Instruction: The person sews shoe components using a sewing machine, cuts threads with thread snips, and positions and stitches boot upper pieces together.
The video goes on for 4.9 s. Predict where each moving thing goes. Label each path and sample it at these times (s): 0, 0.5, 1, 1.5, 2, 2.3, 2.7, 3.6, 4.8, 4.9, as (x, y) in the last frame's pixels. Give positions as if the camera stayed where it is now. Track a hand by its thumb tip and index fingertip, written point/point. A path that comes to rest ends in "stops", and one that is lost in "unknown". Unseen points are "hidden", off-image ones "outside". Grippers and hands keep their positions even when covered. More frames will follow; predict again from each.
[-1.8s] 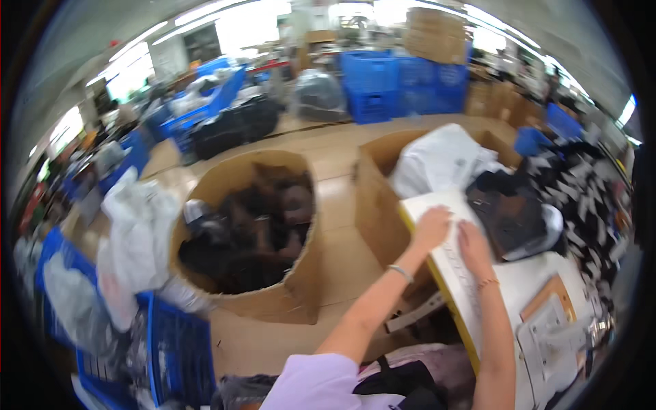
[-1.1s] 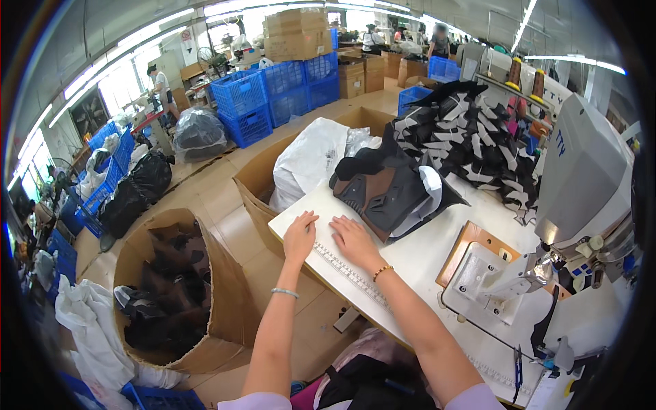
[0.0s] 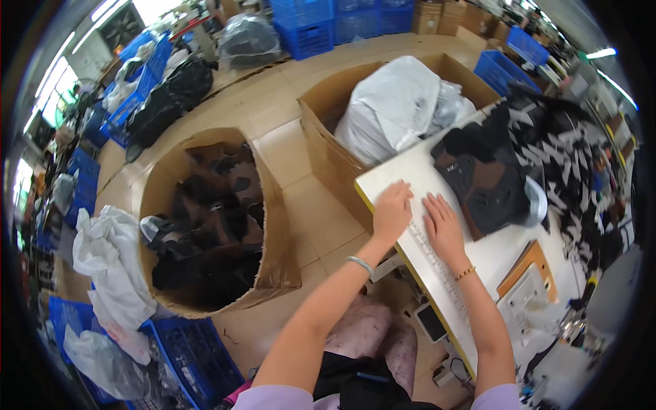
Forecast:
brown and black boot upper with straps: hidden (315, 110) (315, 110) (315, 110) (315, 110) (321, 110) (323, 59) (469, 96) (472, 257) (474, 257)
stack of dark boot uppers with white lining: (490, 176) (490, 176) (490, 176) (490, 176) (490, 176) (490, 176) (490, 176) (490, 176) (426, 92) (415, 79)
left hand: (405, 199)/(408, 193) (367, 210)/(375, 213) (280, 151)/(287, 152) (273, 110)/(273, 113) (317, 125)/(310, 130) (319, 116)/(318, 121) (307, 59)/(307, 63) (369, 50)/(365, 65) (380, 90)/(380, 86) (385, 97)/(386, 102)
right hand: (428, 218)/(426, 201) (399, 164)/(399, 159) (367, 156)/(370, 160) (343, 70)/(357, 77) (347, 80)/(359, 80) (347, 80)/(358, 80) (345, 81)/(353, 82) (479, 113)/(472, 129) (528, 269)/(524, 258) (531, 258)/(525, 251)

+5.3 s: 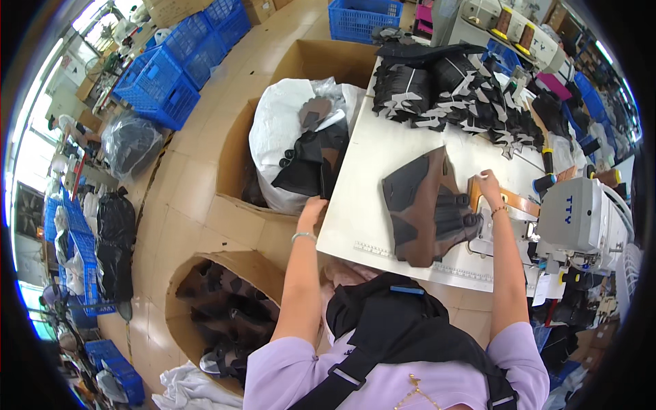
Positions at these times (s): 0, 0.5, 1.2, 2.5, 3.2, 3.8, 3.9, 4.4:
left hand: (331, 198)/(333, 197) (356, 305)/(356, 305) (423, 271)/(423, 272) (456, 226)/(456, 227) (458, 263)/(457, 262) (470, 303)/(469, 299) (462, 274)/(461, 270) (400, 198)/(386, 185)
right hand: (480, 176)/(482, 174) (503, 249)/(504, 242) (530, 221)/(521, 211) (528, 227)/(519, 219) (524, 215)/(521, 207) (526, 232)/(519, 227) (511, 246)/(509, 241) (466, 194)/(453, 202)

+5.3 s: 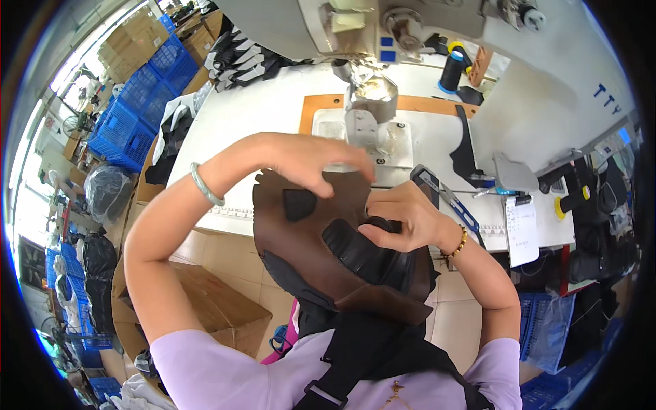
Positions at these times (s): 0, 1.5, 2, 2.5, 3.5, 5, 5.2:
brown and black boot upper with straps: (333, 241) (337, 166) (335, 166) (336, 164) (333, 169) (321, 148) (323, 139)
left hand: (329, 193)/(366, 180) (343, 84)/(343, 63) (350, 74)/(344, 55) (341, 63)/(335, 48) (288, 47)/(281, 41) (287, 142)/(303, 171) (284, 137)/(300, 167)
right hand: (368, 229)/(381, 222) (418, 89)/(411, 123) (416, 91)/(409, 124) (418, 89)/(411, 121) (415, 88)/(408, 120) (381, 125)/(385, 137) (381, 126)/(383, 136)

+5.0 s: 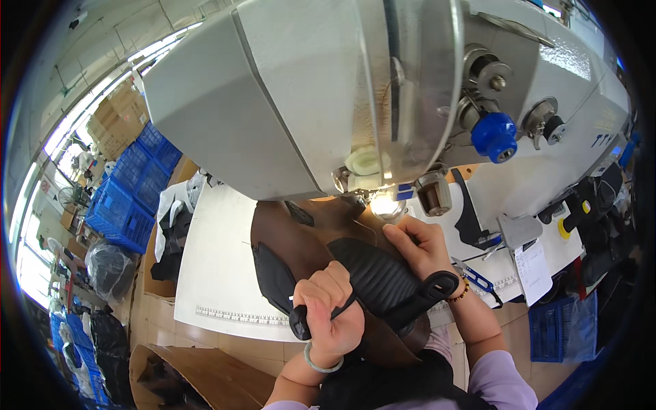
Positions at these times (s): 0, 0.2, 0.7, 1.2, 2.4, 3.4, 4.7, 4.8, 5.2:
brown and black boot upper with straps: (333, 266) (333, 256) (331, 255) (338, 260) (336, 262) (336, 260) (322, 252) stops
left hand: (309, 296)/(327, 311) (305, 293)/(323, 308) (369, 305)/(336, 289) (356, 309)/(325, 300) (295, 274)/(266, 240) (277, 224)/(265, 198) (272, 164)/(280, 161) (277, 164)/(283, 161) (233, 244)/(239, 234)
right hand: (388, 231)/(391, 239) (387, 231)/(390, 237) (385, 228)/(385, 231) (385, 225)/(382, 231) (368, 229)/(372, 232) (371, 231)/(377, 238) (371, 234)/(375, 246) (374, 232)/(374, 246) (378, 233)/(368, 245)

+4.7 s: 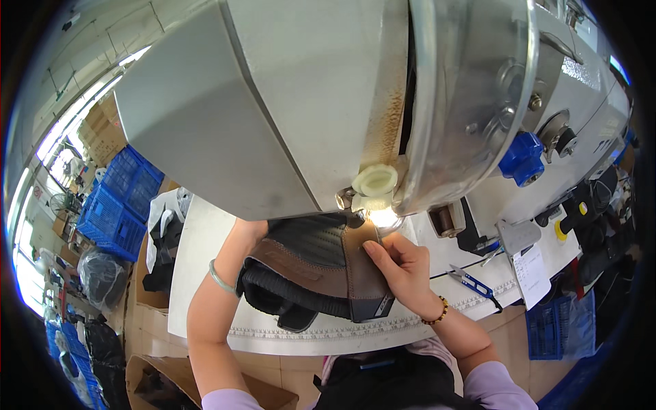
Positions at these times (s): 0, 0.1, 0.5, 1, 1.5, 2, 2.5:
brown and black boot upper with straps: (318, 266) (317, 266) (320, 266) (313, 262) (305, 250) (318, 256) (322, 259)
left hand: (264, 175)/(272, 171) (269, 175)/(276, 171) (225, 259)/(232, 248) (273, 175)/(275, 170) (264, 167)/(265, 160) (283, 181)/(281, 171) unknown
right hand: (369, 248)/(373, 259) (373, 245)/(373, 260) (377, 247)/(366, 259) (368, 254)/(358, 262) (346, 255)/(345, 260) (362, 255)/(361, 259) (370, 251)/(374, 261)

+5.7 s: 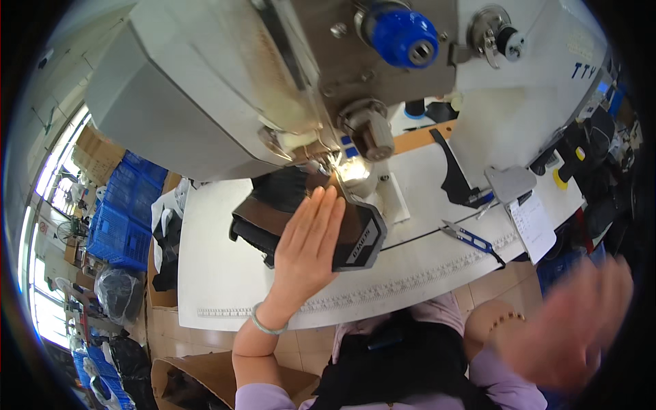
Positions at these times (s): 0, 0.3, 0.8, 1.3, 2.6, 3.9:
brown and black boot upper with straps: (302, 215) (296, 215) (293, 217) (292, 214) (301, 209) (314, 204)
left hand: (335, 237)/(343, 199) (327, 244)/(336, 202) (327, 239)/(333, 206) (327, 233)/(334, 201) (323, 218)/(343, 191) (277, 221)/(293, 220)
right hand: (536, 278)/(545, 269) (359, 209)/(363, 225) (352, 224)/(352, 241) (353, 215)/(358, 237) (355, 157)/(348, 152) (367, 156)/(357, 150)

